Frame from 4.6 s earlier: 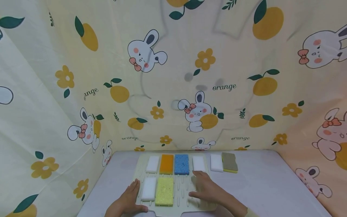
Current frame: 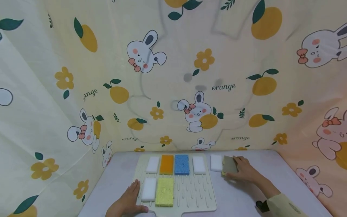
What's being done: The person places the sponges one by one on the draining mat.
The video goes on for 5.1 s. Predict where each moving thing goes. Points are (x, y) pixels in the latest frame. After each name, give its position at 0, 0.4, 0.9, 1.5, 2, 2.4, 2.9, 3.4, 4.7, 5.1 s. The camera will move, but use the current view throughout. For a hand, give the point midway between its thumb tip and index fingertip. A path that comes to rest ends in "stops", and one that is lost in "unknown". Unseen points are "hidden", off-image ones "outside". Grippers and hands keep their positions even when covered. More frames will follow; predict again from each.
grey and yellow scouring sponge: (229, 166) (224, 168) (217, 170) (207, 177) (200, 182) (196, 184) (190, 187) (187, 189) stops
right hand: (233, 165) (227, 166) (219, 168) (209, 174) (202, 179) (197, 181) (192, 184) (189, 186) stops

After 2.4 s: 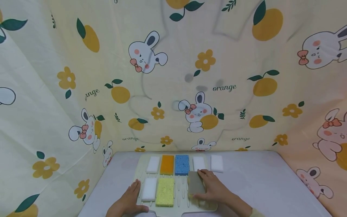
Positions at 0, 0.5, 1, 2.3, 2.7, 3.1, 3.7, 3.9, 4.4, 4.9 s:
grey and yellow scouring sponge: (196, 184) (190, 187) (187, 189) stops
right hand: (198, 182) (192, 185) (189, 186) (188, 189) (189, 189) (193, 185) (204, 178) (209, 175) (215, 169) (217, 164)

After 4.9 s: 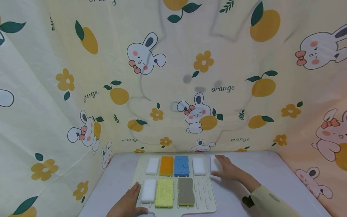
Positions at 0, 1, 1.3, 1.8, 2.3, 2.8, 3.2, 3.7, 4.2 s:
white sponge: (216, 164) (216, 164) (216, 164) (216, 164) (216, 165) (214, 166) (213, 170) (209, 179) (206, 188)
right hand: (216, 164) (219, 164) (219, 164) (219, 164) (219, 164) (217, 166) (216, 171) (213, 179) (210, 187)

